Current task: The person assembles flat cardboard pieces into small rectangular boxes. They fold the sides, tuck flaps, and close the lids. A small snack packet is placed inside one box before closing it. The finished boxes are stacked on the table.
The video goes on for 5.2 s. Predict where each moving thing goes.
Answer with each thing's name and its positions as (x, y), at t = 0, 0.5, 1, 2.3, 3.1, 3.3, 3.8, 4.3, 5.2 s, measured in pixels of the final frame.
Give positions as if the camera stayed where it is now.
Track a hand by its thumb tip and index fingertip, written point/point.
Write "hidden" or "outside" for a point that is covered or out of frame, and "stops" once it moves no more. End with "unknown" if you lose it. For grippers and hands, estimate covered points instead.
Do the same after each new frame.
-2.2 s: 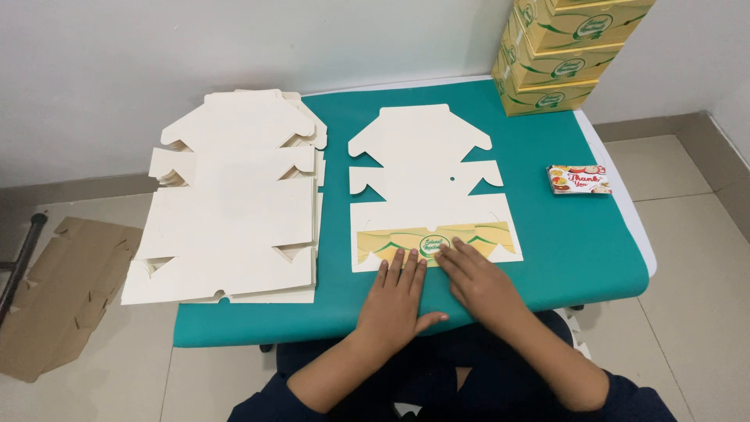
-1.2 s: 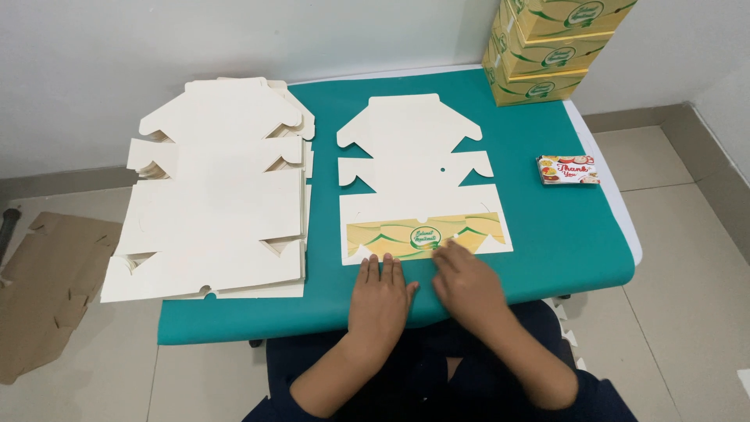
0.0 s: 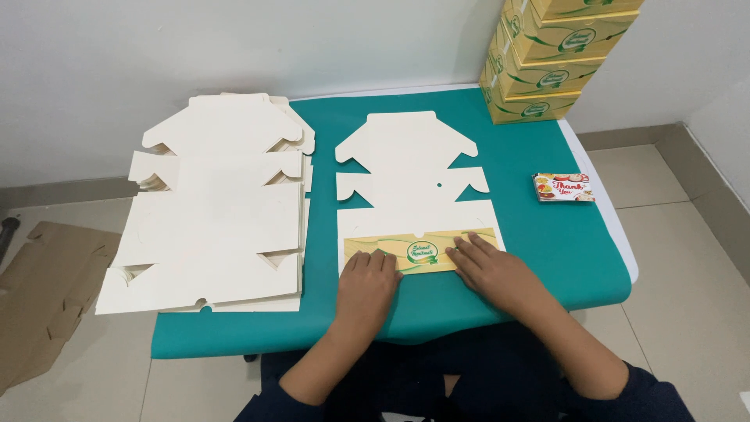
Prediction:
yellow and white cardboard box blank: (414, 199) (407, 190) (410, 182) (408, 183) (407, 176) (410, 165) (405, 159) (407, 159) (410, 164)
left hand: (397, 276)/(388, 261) (379, 217)/(386, 202) (386, 202)/(380, 172) (394, 214)/(378, 186) (396, 219)/(354, 153) (395, 193)/(350, 138) (374, 183)/(344, 152) (390, 219)/(387, 198) (417, 246)/(405, 211)
right hand: (457, 268)/(450, 251) (463, 208)/(459, 199) (433, 174)/(424, 156) (440, 223)/(448, 155) (440, 221)/(428, 157) (451, 195)/(447, 133) (446, 171)/(445, 148) (437, 184)/(441, 168) (414, 210)/(431, 144)

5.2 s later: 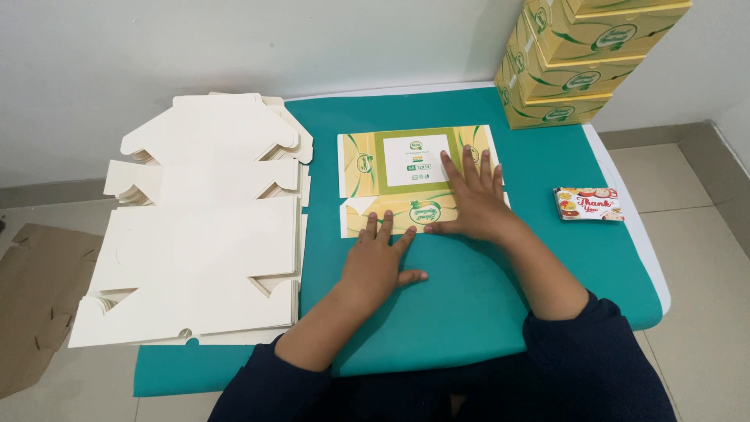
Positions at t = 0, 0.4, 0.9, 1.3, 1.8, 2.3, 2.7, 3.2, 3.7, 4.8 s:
yellow and white cardboard box blank: (420, 179) (418, 179) (418, 177) (418, 178) (419, 179) (419, 179) (421, 177) (421, 170) (420, 174) (431, 260)
left hand: (427, 273)/(412, 231) (426, 271)/(412, 230) (425, 267)/(412, 231) (425, 264)/(409, 230) (419, 259)/(377, 251) (418, 261)/(380, 251) (415, 255)/(382, 248) (404, 232)/(386, 232) (326, 206)/(324, 186) (301, 326)/(326, 305)
right hand: (423, 231)/(443, 156) (451, 230)/(470, 158) (464, 230)/(486, 159) (462, 230)/(480, 163) (463, 231)/(479, 165) (463, 230)/(479, 164) (475, 168)/(500, 139) (496, 151)/(494, 140) (458, 225)/(457, 213) (418, 328)/(393, 306)

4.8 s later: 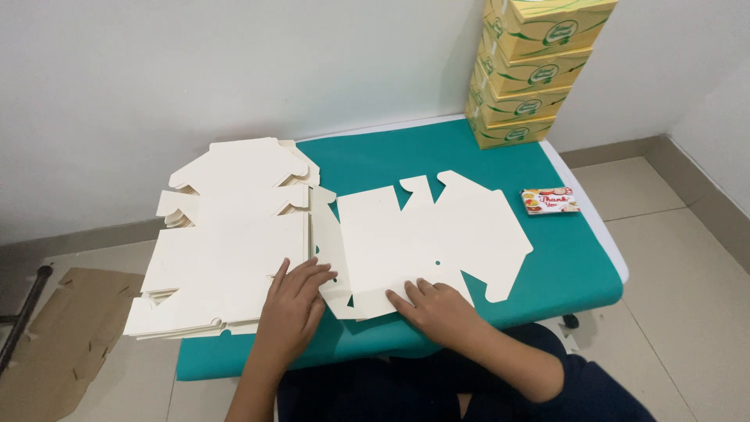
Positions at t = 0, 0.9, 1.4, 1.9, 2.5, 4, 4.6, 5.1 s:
yellow and white cardboard box blank: (416, 244) (409, 241) (412, 243) (414, 239) (415, 240) (412, 229) (414, 233) (414, 235)
left hand: (316, 293)/(334, 276) (310, 302)/(323, 285) (324, 296)/(325, 288) (354, 313)/(337, 284) (344, 303)/(337, 278) (355, 302)/(360, 278) stops
right hand: (414, 310)/(391, 291) (395, 316)/(390, 287) (356, 314)/(351, 289) (355, 310)/(346, 288) (349, 295)/(337, 279) (381, 248)/(382, 239) (410, 276)/(410, 271) (368, 282)/(368, 280)

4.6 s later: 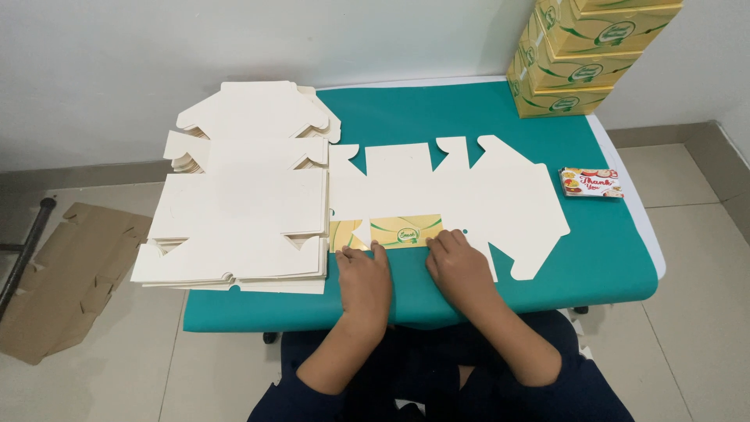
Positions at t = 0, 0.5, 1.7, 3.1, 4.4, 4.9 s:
left hand: (375, 270)/(374, 245) (375, 269)/(373, 245) (452, 270)/(445, 245) (451, 270)/(449, 246) (450, 271)/(449, 246) (513, 283)/(492, 245)
right hand: (432, 249)/(431, 244) (387, 251)/(386, 248) (467, 285)/(464, 261) (474, 261)/(462, 243) (501, 270)/(494, 247) (526, 281)/(522, 260)

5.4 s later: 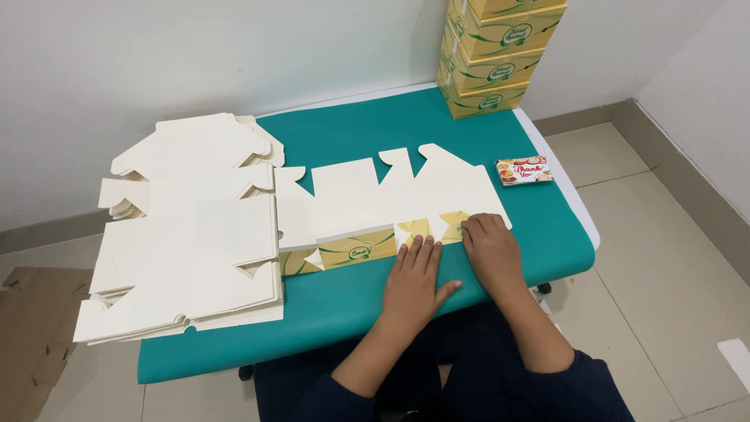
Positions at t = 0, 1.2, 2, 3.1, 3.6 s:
yellow and white cardboard box blank: (390, 210) (390, 211) (396, 209) (389, 192) (392, 191)
left hand: (464, 282)/(439, 245) (459, 281)/(439, 247) (444, 285)/(429, 255) (359, 286)/(362, 281) (361, 287)/(362, 287)
right hand: (465, 227)/(464, 224) (523, 229)/(511, 215) (515, 260)/(506, 253) (375, 298)/(366, 284) (407, 289)/(396, 284)

